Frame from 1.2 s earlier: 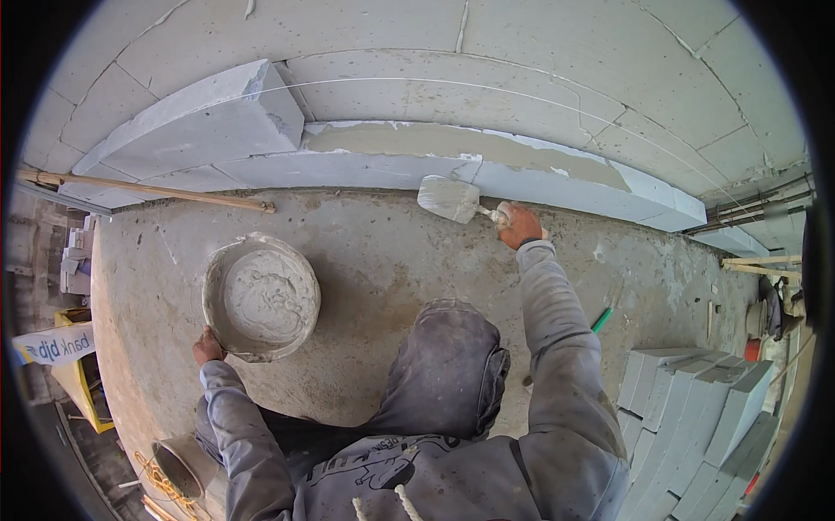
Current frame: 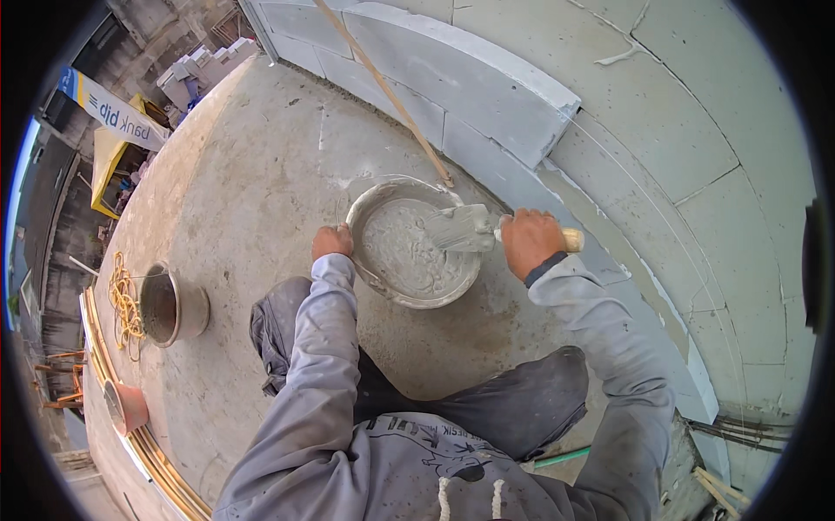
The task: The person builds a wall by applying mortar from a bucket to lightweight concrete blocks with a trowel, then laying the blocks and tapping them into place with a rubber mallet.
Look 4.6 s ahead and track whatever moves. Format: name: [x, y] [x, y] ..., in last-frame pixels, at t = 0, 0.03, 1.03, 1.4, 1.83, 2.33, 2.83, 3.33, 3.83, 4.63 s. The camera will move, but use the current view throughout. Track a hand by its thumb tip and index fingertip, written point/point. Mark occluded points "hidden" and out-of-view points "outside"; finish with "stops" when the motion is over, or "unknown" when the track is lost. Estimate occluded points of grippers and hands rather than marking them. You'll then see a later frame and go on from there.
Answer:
mortar trowel with wooden handle: [488, 233] [474, 231] [466, 249] [619, 134] [599, 161] [578, 96] [598, 32] [526, 225] [523, 208] [607, 267]
round bucket of mortar: [415, 244] [406, 245] [396, 234] [395, 233] [408, 236] [402, 229] [397, 227] [422, 234] [440, 242] [441, 247]
right hand: [516, 242]/[516, 234] [498, 232]/[498, 226] [517, 272]/[521, 261] [670, 176]/[678, 168] [636, 159]/[633, 148] [582, 76]/[584, 73] outside [531, 253]/[543, 260] [515, 224]/[522, 227] [606, 302]/[619, 289]

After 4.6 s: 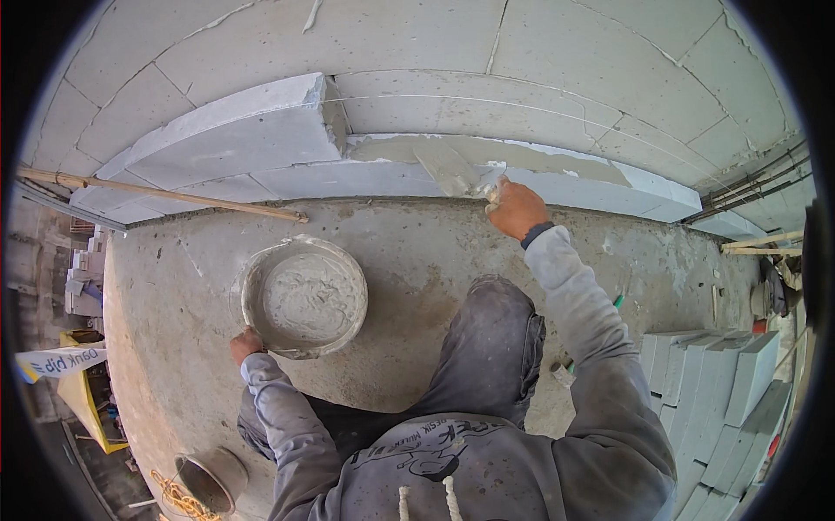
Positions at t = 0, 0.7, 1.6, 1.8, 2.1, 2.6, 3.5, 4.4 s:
mortar trowel with wooden handle: [467, 182] [532, 168] [369, 279] [345, 298] [352, 286] [376, 268] hidden hidden
round bucket of mortar: [305, 297] [308, 298] [291, 305] [278, 312] [273, 313] [309, 272] [309, 272] hidden
left hand: [247, 328]/[251, 341] [245, 331]/[248, 344] [252, 326]/[259, 339] [256, 323]/[262, 336] [256, 325]/[260, 339] [265, 357]/[274, 358] [529, 302]/[496, 314] [730, 356]/[703, 348]
right hand: [498, 209]/[503, 186] [549, 184]/[551, 184] [414, 266]/[415, 241] [375, 271]/[393, 257] [378, 276]/[393, 265] [437, 238]/[452, 226] [637, 504]/[627, 510] [772, 350]/[772, 356]

